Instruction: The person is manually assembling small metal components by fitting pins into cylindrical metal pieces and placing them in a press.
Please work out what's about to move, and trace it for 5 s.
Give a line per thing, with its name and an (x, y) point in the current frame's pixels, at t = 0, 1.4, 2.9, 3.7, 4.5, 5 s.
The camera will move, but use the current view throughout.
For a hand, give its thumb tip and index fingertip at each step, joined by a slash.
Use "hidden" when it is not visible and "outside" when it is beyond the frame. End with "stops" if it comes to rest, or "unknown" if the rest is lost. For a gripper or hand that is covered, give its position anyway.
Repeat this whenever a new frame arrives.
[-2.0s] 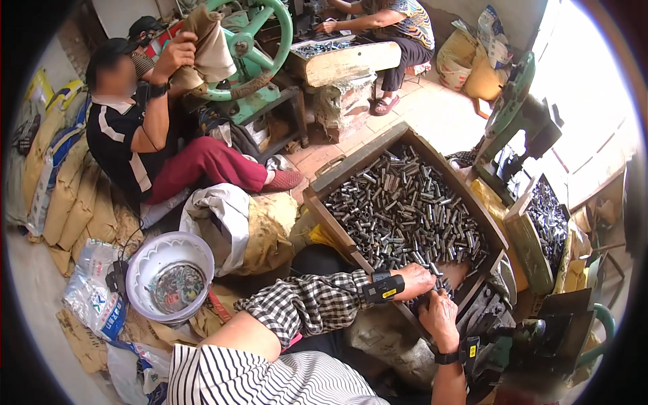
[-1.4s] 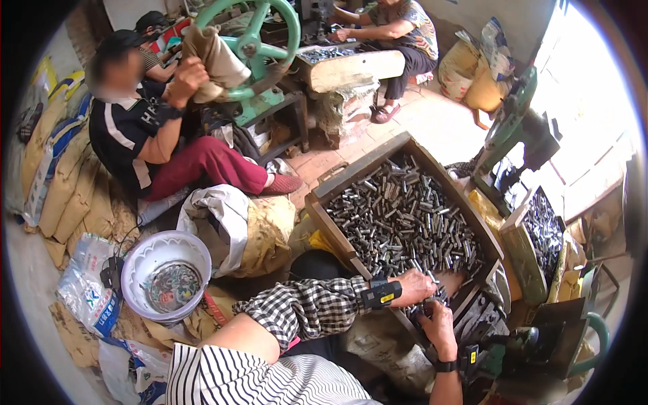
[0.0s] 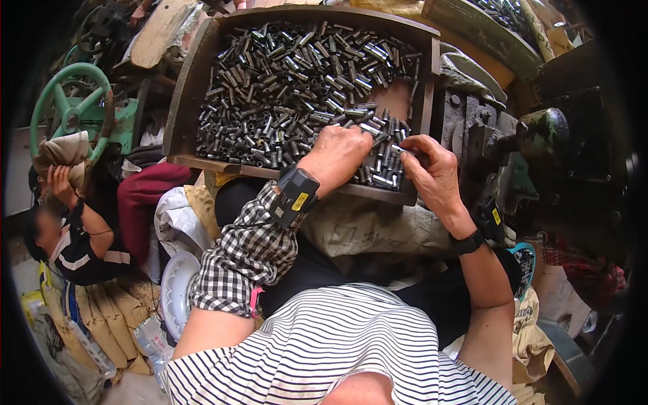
first bunch of metal sleeves with pins: hidden (389, 147) hidden hidden hidden (375, 141)
left hand: (360, 150)/(359, 143) (384, 140)/(391, 138) (351, 138)/(352, 130) (361, 153)/(358, 145) (373, 155)/(374, 150) (389, 148)/(392, 146)
right hand: (406, 157)/(405, 147) (413, 143)/(406, 146) (379, 123)/(381, 115) (398, 165)/(406, 150) (404, 163)/(402, 152) (419, 141)/(419, 142)

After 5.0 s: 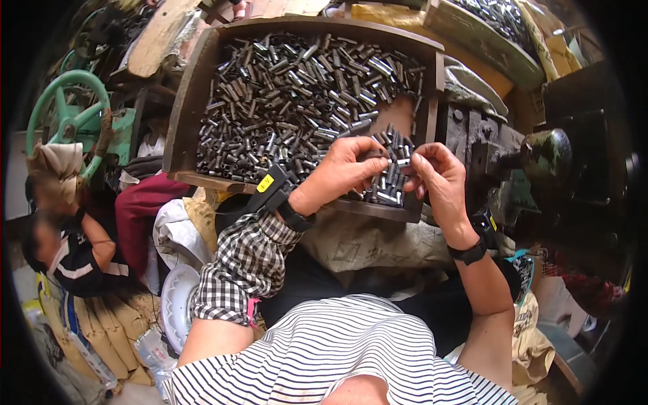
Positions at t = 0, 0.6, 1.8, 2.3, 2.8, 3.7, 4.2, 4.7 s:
first bunch of metal sleeves with pins: (373, 157) (378, 158) (376, 167) (380, 174) (380, 178) hidden hidden (370, 146)
left hand: (386, 164)/(389, 161) (384, 161)/(386, 160) (386, 178)/(390, 167) (389, 185)/(394, 179) (385, 186)/(397, 156) (361, 162)/(369, 153) (365, 159)/(364, 151) (377, 153)/(383, 149)
right hand: (416, 156)/(416, 156) (412, 159)/(408, 163) (413, 165)/(413, 168) (410, 172)/(410, 178) (390, 178)/(393, 184) (413, 160)/(419, 149) (408, 165)/(407, 158) (412, 161)/(410, 157)

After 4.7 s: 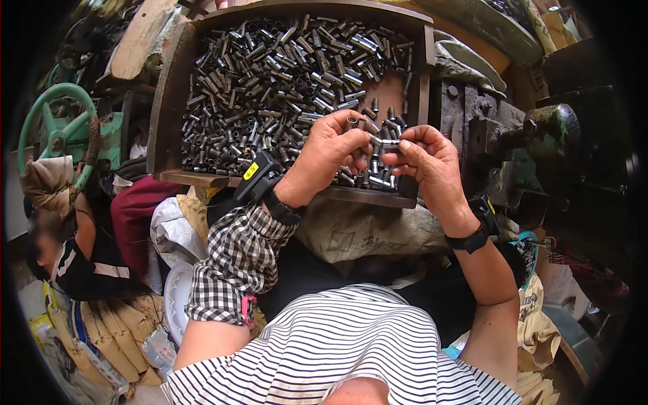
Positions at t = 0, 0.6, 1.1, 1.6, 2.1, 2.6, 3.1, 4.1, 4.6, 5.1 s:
first bunch of metal sleeves with pins: (358, 128) (369, 140) (363, 139) (288, 162) (418, 128) (452, 114) (465, 124) (466, 130) stops
left hand: (367, 134)/(374, 130) (380, 144)/(381, 142) (371, 144)/(375, 139) (299, 164)/(303, 155) (425, 133)/(421, 130) (458, 117)/(454, 118) (471, 132)/(468, 129) (467, 138)/(472, 128) (468, 136)/(468, 133) (472, 132)/(470, 130)
right hand: (406, 141)/(403, 137) (407, 143)/(405, 141) (401, 147)/(403, 144) (604, 304)/(611, 298) (600, 264)/(612, 256) unknown

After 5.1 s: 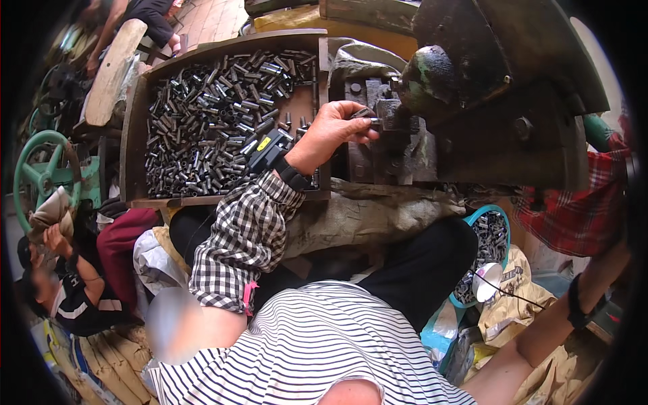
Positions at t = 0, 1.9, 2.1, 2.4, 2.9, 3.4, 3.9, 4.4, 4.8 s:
second bunch of metal sleeves with pins: hidden hidden hidden hidden hidden (283, 147) (268, 137) (279, 139) (293, 144)
left hand: (369, 119)/(371, 117) (276, 138)/(276, 127) (269, 158)/(270, 144) (275, 146)/(271, 140) (277, 144)/(272, 143) (294, 150)/(294, 147) (280, 139)/(279, 135) (281, 143)/(288, 136) (282, 147)/(292, 140)

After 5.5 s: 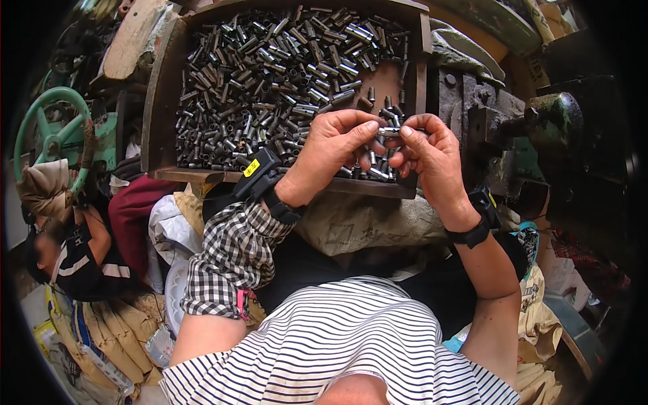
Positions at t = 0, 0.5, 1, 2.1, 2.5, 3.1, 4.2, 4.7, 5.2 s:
second bunch of metal sleeves with pins: (383, 131) (390, 149) (351, 115) (360, 120) (363, 122) (362, 121) (384, 149) (302, 88) (320, 100)
left hand: (375, 125)/(383, 125) (386, 143)/(389, 137) (350, 122)/(357, 108) (364, 131)/(358, 126) (372, 128)/(376, 128) (370, 126)/(376, 126) (378, 151)/(385, 130) (309, 94)/(316, 86) (347, 147)/(342, 132)
right hand: (408, 126)/(406, 126) (403, 139)/(406, 140) (383, 152)/(388, 147) (393, 147)/(397, 136) (398, 141)/(395, 138) (402, 135)/(398, 126) (398, 141)/(400, 140) (363, 90)/(361, 83) (373, 92)/(375, 84)

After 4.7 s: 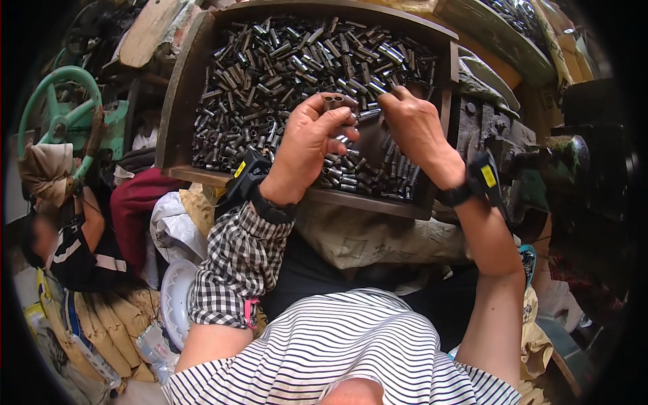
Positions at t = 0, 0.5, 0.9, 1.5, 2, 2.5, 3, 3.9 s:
second bunch of metal sleeves with pins: (335, 103) (351, 117) (364, 129) (381, 145) (374, 137) (376, 140) (372, 159) (392, 174)
left hand: (342, 110)/(348, 102) (369, 165)/(366, 150) (360, 166)/(356, 157) (395, 157)/(394, 160) (391, 148)/(396, 145) (395, 150)/(397, 149) (392, 175)/(388, 172) (408, 179)/(403, 174)
right hand: (389, 110)/(388, 103) (399, 114)/(401, 106) (416, 171)/(425, 162) (413, 166)/(417, 158) (420, 155)/(419, 154) (425, 158)/(426, 154) (406, 171)/(408, 166) (587, 277)/(593, 268)

